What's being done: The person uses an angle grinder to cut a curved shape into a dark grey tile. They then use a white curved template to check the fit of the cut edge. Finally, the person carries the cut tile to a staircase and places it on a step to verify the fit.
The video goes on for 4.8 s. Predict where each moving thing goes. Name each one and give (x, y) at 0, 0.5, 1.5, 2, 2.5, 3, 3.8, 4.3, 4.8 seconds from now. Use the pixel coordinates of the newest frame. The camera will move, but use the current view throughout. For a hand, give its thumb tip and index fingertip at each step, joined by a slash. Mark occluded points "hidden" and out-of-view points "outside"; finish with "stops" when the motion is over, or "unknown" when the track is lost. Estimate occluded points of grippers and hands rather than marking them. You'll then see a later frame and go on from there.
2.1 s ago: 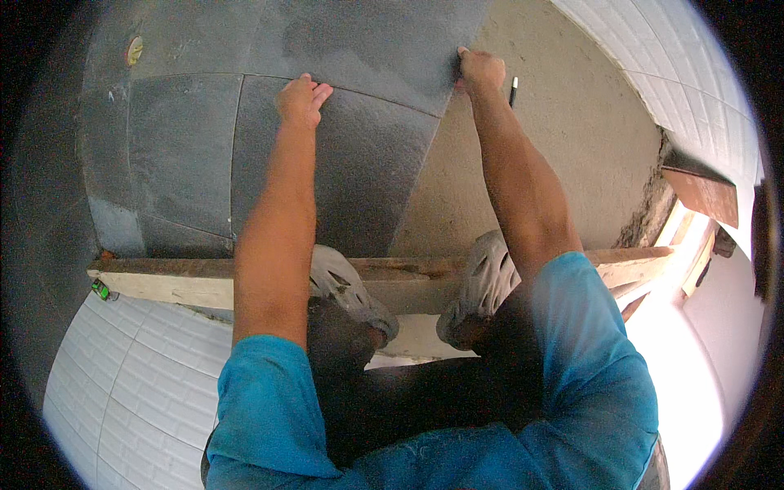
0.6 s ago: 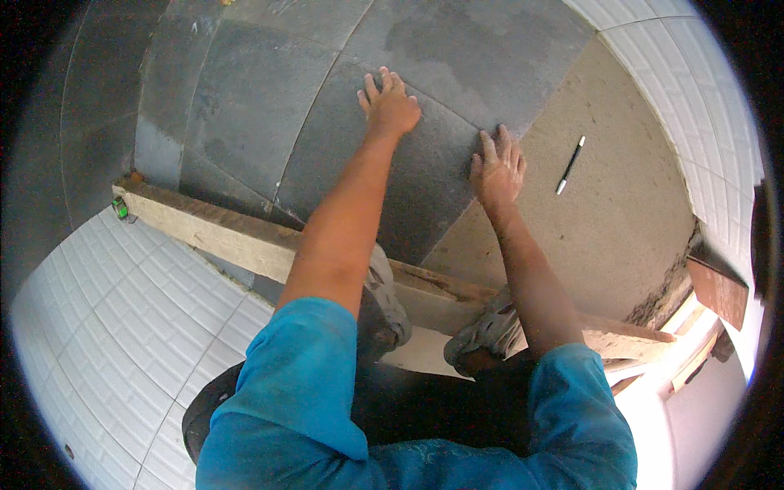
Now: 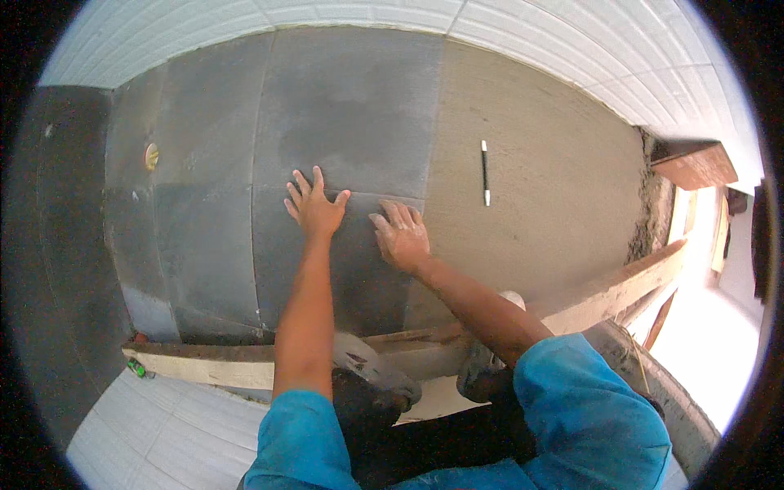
left hand: (347, 193)/(314, 167) (362, 191)/(328, 162) (270, 173)/(255, 160) (285, 136)/(269, 131) (280, 132)/(271, 130) (284, 131)/(272, 130) stops
right hand: (381, 232)/(376, 214) (459, 263)/(444, 248) unknown

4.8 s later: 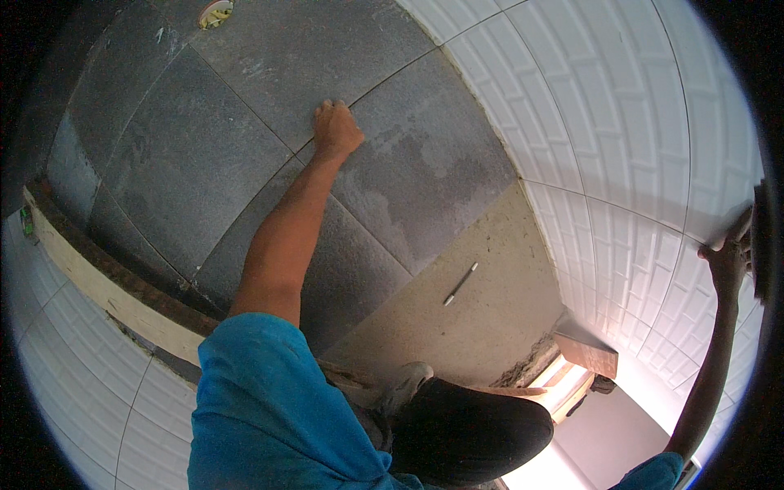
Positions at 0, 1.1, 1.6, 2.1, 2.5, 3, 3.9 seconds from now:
left hand: (353, 126)/(340, 112) (279, 224)/(265, 204) (253, 253)/(221, 242) (203, 265)/(193, 257) (197, 343)/(187, 340) (177, 327)/(170, 325) (173, 325)/(170, 318)
right hand: (721, 251)/(749, 211) (715, 232)/(744, 196) unknown

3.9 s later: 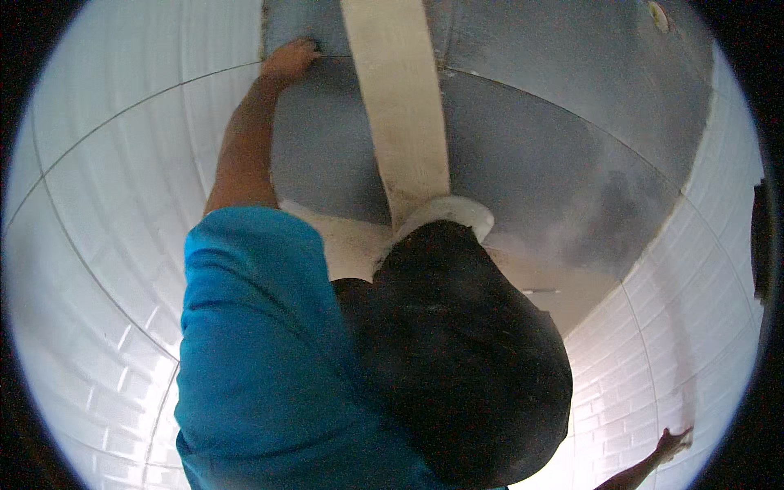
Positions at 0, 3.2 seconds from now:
left hand: (304, 51)/(304, 43) (493, 84)/(492, 75)

